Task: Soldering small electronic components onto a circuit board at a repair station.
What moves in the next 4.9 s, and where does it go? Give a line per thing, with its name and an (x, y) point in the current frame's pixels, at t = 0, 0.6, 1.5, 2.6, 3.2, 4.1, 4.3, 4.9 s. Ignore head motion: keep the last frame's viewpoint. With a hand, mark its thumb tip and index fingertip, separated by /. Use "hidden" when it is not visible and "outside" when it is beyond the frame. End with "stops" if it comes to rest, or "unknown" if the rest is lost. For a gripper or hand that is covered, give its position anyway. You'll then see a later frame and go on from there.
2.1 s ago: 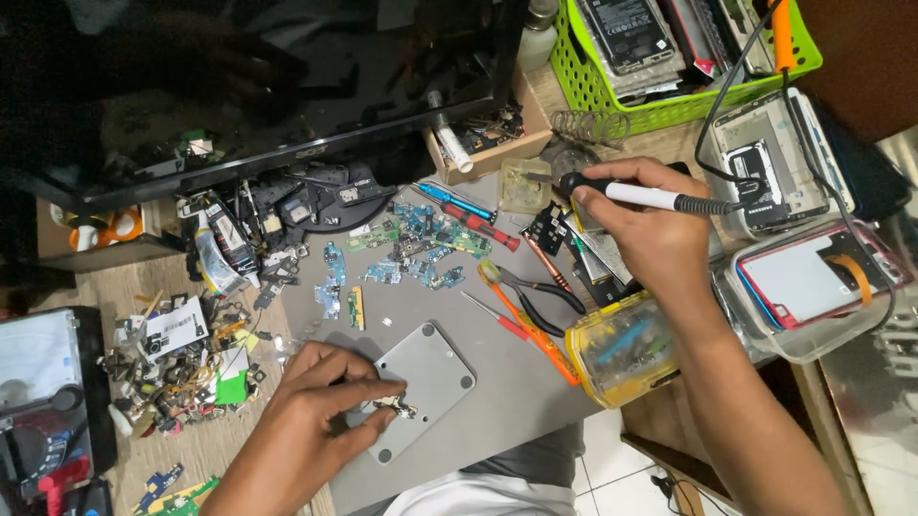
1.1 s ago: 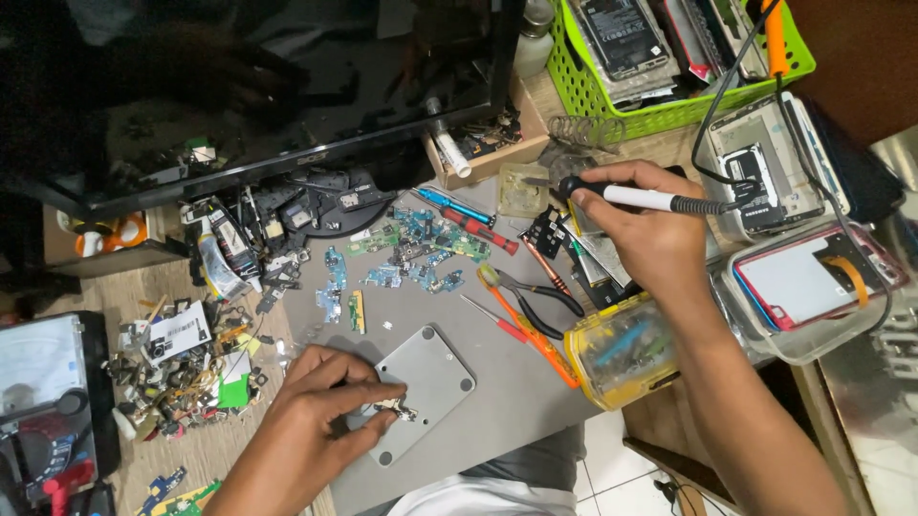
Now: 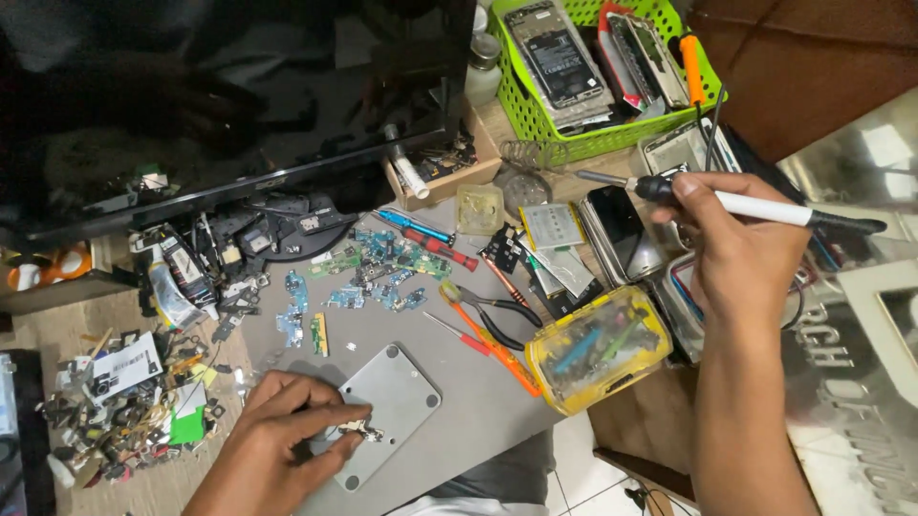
white and black soldering iron: (714, 199) (631, 184) (671, 220) (483, 395) (469, 394) stops
small circuit board: (357, 427) (358, 428) (341, 424) (341, 438) stops
left hand: (353, 439)/(369, 406) (355, 440)/(369, 408) (348, 436)/(363, 408) (339, 452)/(358, 421) (340, 452)/(357, 431) stops
right hand: (682, 179)/(685, 182) (589, 180)/(603, 161) (668, 208)/(675, 188) (457, 415)/(461, 398) (443, 415)/(444, 395) stops

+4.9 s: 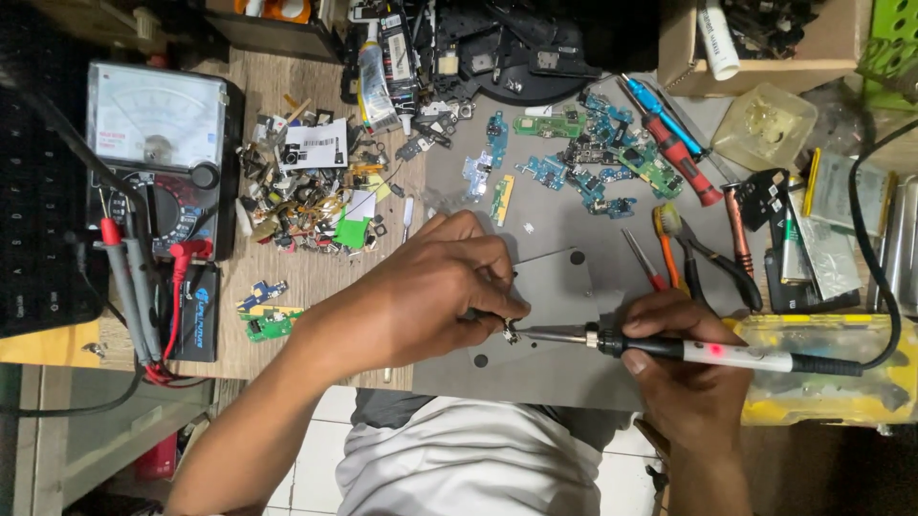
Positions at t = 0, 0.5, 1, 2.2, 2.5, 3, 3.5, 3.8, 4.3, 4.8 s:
white and black soldering iron: (677, 348) (677, 353) (678, 354) (678, 355) (676, 354) (677, 357) (682, 361) (679, 363) stops
right hand: (627, 356)/(637, 335) (625, 359)/(637, 338) (624, 358)/(637, 340) (624, 360)/(638, 337) (624, 359)/(636, 339) (624, 359)/(638, 339) (628, 362)/(642, 342) (626, 365)/(638, 346) (625, 365)/(636, 346) (621, 372)/(632, 353)

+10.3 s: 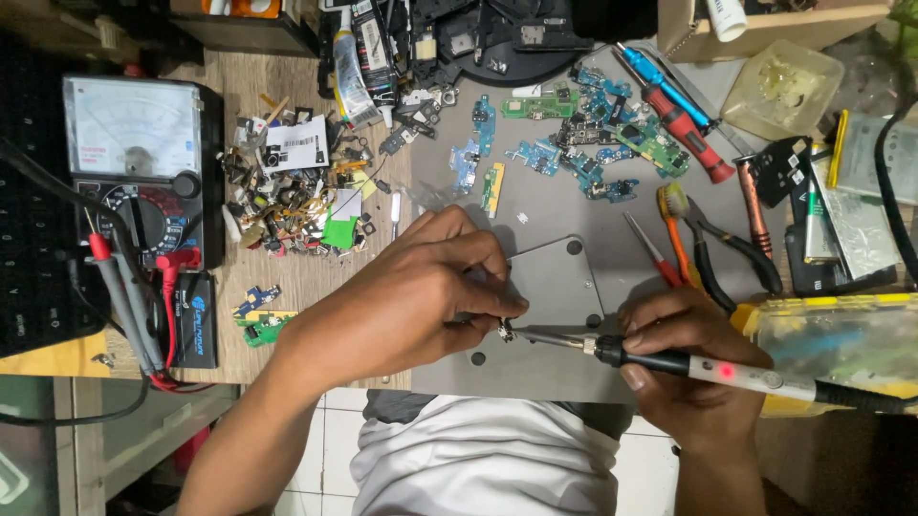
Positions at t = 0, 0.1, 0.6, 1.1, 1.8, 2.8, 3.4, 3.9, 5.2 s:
right hand: (621, 363)/(633, 346) (623, 364)/(631, 347) (623, 367)/(631, 345) (623, 365)/(634, 344) (624, 369)/(631, 347) (635, 363)/(650, 340) stops

